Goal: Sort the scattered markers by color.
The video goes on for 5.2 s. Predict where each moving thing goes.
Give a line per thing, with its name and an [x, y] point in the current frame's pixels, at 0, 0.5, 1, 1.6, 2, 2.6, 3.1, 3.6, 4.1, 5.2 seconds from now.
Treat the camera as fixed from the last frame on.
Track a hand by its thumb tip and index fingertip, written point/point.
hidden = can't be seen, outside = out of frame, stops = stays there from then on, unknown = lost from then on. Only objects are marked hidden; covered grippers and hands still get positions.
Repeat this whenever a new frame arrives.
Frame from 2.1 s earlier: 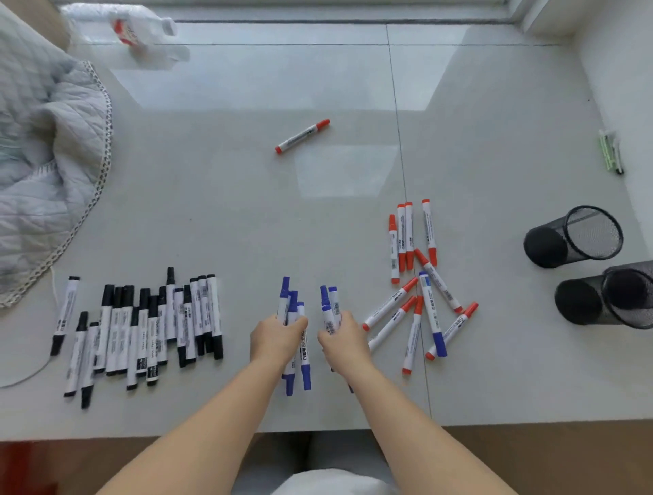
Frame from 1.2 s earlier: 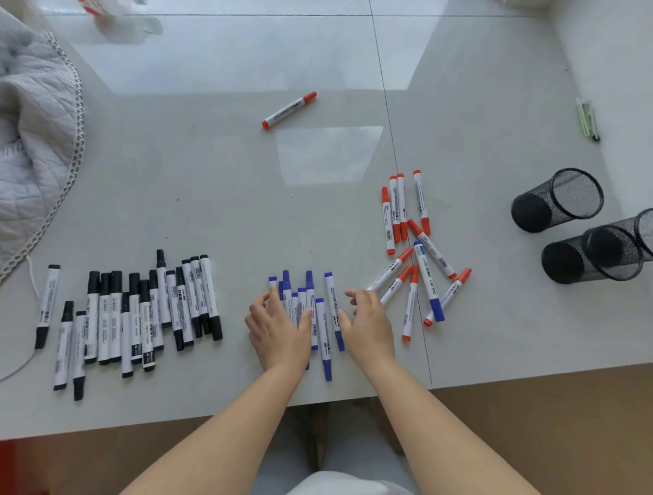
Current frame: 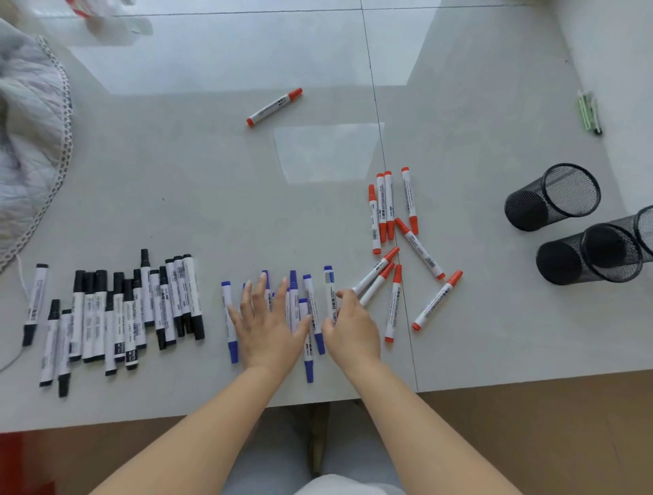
bunch of red markers: [374, 278] [374, 278] [375, 278] [379, 285] [385, 306] [382, 321] stops
bunch of red markers: [415, 302] [415, 302] [420, 301] [431, 299] [426, 318] [405, 328] stops
red marker: [274, 107] [274, 107] [274, 107] [274, 107] [274, 107] [274, 107] [274, 107] [274, 107] [271, 101] [369, 278]
red marker: [373, 219] [373, 219] [373, 219] [373, 219] [373, 219] [375, 215] [360, 210] [292, 122] [280, 105] [377, 279]
red marker: [420, 249] [420, 249] [420, 249] [420, 249] [420, 249] [419, 236] [418, 212] [394, 195] [389, 182] hidden
bunch of red markers: [394, 205] [394, 205] [394, 205] [394, 205] [394, 205] [394, 205] [394, 205] [390, 202] [383, 190] [434, 292]
left hand: [307, 311]/[280, 275] [287, 317]/[255, 284] [364, 291]/[354, 260] [385, 289]/[370, 281] [399, 303]/[380, 294] [380, 226]/[360, 224] [359, 218]/[349, 222] [291, 137]/[277, 133] [271, 107]/[259, 102] [376, 286]/[372, 301]
right hand: [326, 314]/[335, 291] [319, 313]/[325, 297] [409, 302]/[429, 292] [415, 301]/[458, 290] [420, 332]/[449, 314] [422, 245]/[430, 237] [419, 217]/[428, 222] [375, 194]/[409, 170] [371, 180]/[404, 156] [429, 293]/[441, 278]

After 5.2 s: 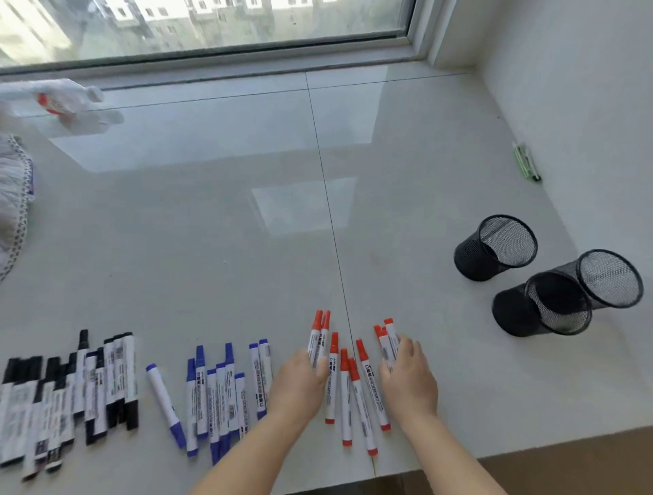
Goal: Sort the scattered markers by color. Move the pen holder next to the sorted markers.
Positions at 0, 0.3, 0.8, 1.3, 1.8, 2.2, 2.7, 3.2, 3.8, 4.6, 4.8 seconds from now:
black mesh pen holder: [496, 247] [496, 247] [496, 247] [496, 247] [496, 247] [496, 247] [496, 247] [495, 242] [332, 258] [210, 286] [210, 287]
black mesh pen holder: [542, 304] [542, 304] [542, 304] [542, 304] [542, 304] [542, 304] [538, 306] [539, 303] [400, 275] [284, 274] [286, 272]
red marker: [313, 345] [312, 376] [316, 379] [311, 385] [310, 390] stops
red marker: [322, 345] [321, 376] [325, 381] [320, 386] [320, 392] stops
bunch of red markers: [391, 352] [385, 371] [375, 376] [375, 384] [393, 384] stops
left hand: [322, 353]/[318, 371] [323, 381]/[313, 390] [326, 399]/[303, 360] [325, 402]/[300, 363] [331, 379]/[316, 336] [412, 324]/[405, 287] [467, 271]/[449, 238] [511, 272]/[478, 222] [359, 282]/[317, 253] [239, 303]/[197, 279] [239, 304]/[196, 279]
right hand: [382, 355]/[395, 337] [368, 373]/[391, 340] [349, 389]/[381, 352] [353, 396]/[389, 356] [382, 376]/[409, 349] [501, 366]/[533, 354] [509, 322]/[542, 310] [500, 312]/[542, 295] [373, 303]/[399, 273] [268, 302]/[298, 268] [269, 301]/[297, 267]

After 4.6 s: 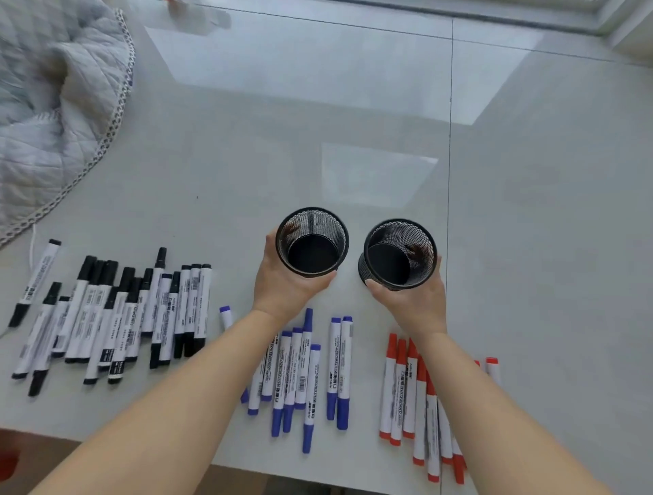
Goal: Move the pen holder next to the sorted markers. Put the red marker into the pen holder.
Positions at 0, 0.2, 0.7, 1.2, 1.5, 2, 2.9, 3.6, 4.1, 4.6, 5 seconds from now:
black mesh pen holder: outside outside outside outside outside outside [620, 323] [498, 302] [521, 343] stops
red marker: [389, 386] [389, 386] [389, 386] [389, 386] [389, 386] [389, 386] [389, 386] [389, 386] [389, 386] [387, 372] [387, 363]
red marker: [399, 392] [399, 392] [399, 392] [399, 392] [399, 392] [399, 392] [399, 392] [399, 392] [399, 392] [399, 379] [398, 371]
bunch of red markers: [486, 383] [486, 383] [486, 383] [486, 383] [486, 383] [486, 383] [486, 383] [486, 383] [486, 383] [472, 388] [473, 385]
left hand: [337, 271]/[296, 230] [336, 272]/[295, 230] [331, 267]/[289, 225] [302, 317]/[268, 290] [427, 378]/[416, 343] [572, 374]/[556, 314] [489, 344]/[477, 307] [405, 355]/[393, 325] [415, 373]/[384, 337] [397, 380]/[373, 355] [393, 374]/[370, 350]
right hand: [366, 279]/[406, 250] [366, 278]/[400, 248] [371, 273]/[410, 236] [478, 311]/[482, 292] [589, 372]/[589, 352] outside [578, 315]/[641, 306] [464, 286]/[519, 266] [507, 330]/[546, 309] [479, 393]/[499, 375] [472, 389]/[498, 376]

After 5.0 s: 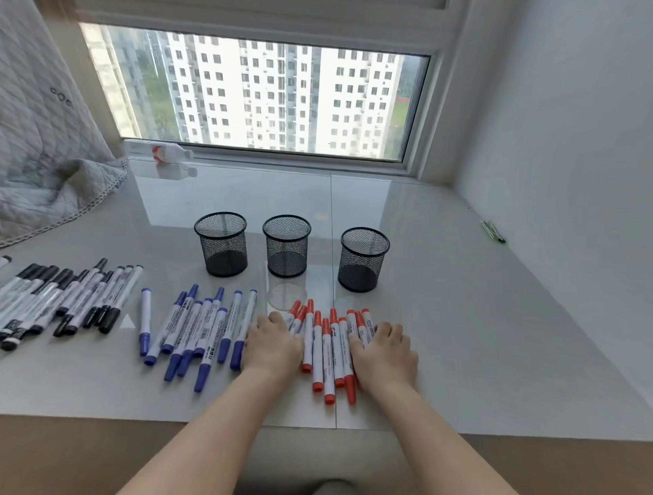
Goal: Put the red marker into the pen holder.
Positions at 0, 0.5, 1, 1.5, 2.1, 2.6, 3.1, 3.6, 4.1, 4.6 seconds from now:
bunch of red markers: [318, 350] [318, 350] [318, 350] [318, 350] [318, 350] [318, 350] [318, 354] [310, 349] [297, 327] [304, 322]
bunch of red markers: [342, 354] [342, 354] [342, 354] [342, 354] [342, 354] [342, 354] [341, 358] [346, 348] [381, 333] [416, 219]
red marker: [287, 325] [282, 311] [322, 238] [336, 180] [342, 226] [357, 252] stops
red marker: [295, 327] [288, 316] [325, 240] [345, 177] [350, 223] [363, 248] stops
bunch of red markers: [363, 339] [372, 327] [428, 231] [384, 221] [381, 250] [382, 260] stops
left hand: [291, 330]/[272, 319] [287, 320]/[274, 324] [327, 243]/[317, 253] [353, 179]/[354, 197] [355, 221]/[360, 232] [364, 232]/[354, 225] [328, 329]/[308, 310] [324, 337]/[296, 318] [298, 315]/[288, 322] [313, 309]/[311, 314]
right hand: [356, 329]/[381, 328] [370, 329]/[380, 331] [407, 220]/[414, 230] [369, 215]/[370, 220] [377, 232]/[387, 229] [397, 239]/[406, 227] [341, 325]/[342, 323] [339, 333]/[350, 325] [369, 322]/[370, 322] [416, 192]/[406, 206]

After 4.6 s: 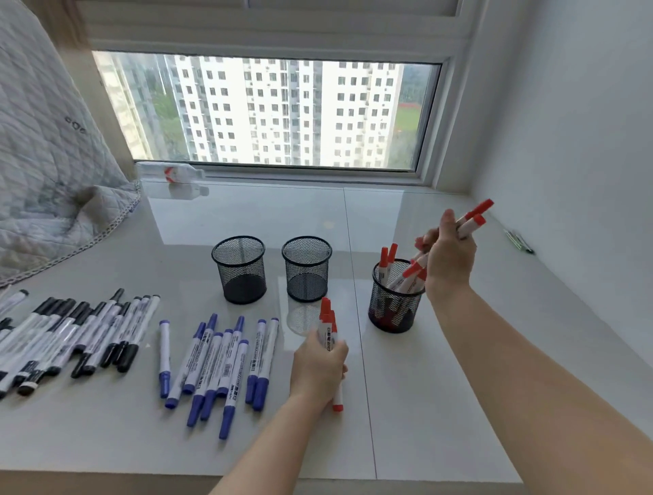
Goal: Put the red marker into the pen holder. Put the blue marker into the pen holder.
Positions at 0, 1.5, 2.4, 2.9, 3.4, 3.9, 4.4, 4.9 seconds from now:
bunch of blue markers: [185, 360] [185, 360] [185, 360] [185, 360] [185, 360] [193, 344] [193, 347] [186, 330]
bunch of blue markers: [254, 369] [254, 369] [254, 369] [254, 369] [254, 369] [260, 358] [287, 364] [313, 300]
bunch of red markers: [331, 352] [375, 266] [396, 278] stops
bunch of red markers: [449, 240] [401, 274] [415, 280] stops
left hand: [340, 338]/[337, 344] [388, 249]/[386, 260] [401, 265]/[402, 252] [313, 304]/[317, 288] [196, 341]/[175, 332] [202, 339]/[179, 325] [201, 348]/[184, 351] [194, 331]/[194, 349]
right hand: [448, 211]/[438, 227] [411, 265]/[404, 271] [428, 275]/[420, 272] [367, 314]/[363, 299] [272, 355]/[275, 337] [246, 346]/[274, 315] [282, 353]/[297, 338] [294, 291]/[300, 300]

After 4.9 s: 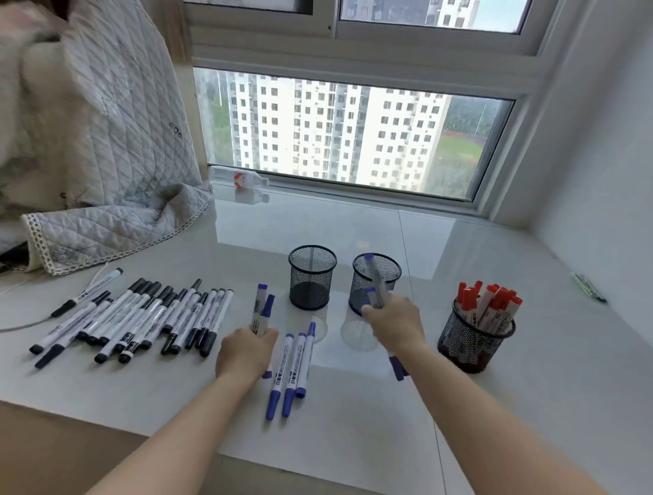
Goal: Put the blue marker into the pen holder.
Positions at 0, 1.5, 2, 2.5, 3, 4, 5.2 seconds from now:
black mesh pen holder: [373, 281] [373, 281] [373, 281] [373, 281] [373, 281] [373, 281] [385, 336]
bunch of blue markers: [261, 327] [349, 263] [359, 292] [369, 312] [373, 304] stops
bunch of blue markers: [386, 316] [416, 297] [412, 310] [400, 309] stops
bunch of blue markers: [293, 369] [293, 369] [293, 369] [293, 369] [293, 369] [332, 361] [416, 292]
left hand: [268, 329]/[266, 346] [363, 255]/[366, 259] [378, 290]/[376, 292] [380, 284]/[378, 292] [296, 329]/[297, 321] [273, 359]/[275, 336] [406, 352]/[384, 309]
right hand: [367, 305]/[374, 314] [396, 299]/[403, 303] [398, 301]/[407, 294] [406, 299]/[403, 283] [359, 346]/[353, 321] [333, 371]/[336, 358] [396, 285]/[406, 285]

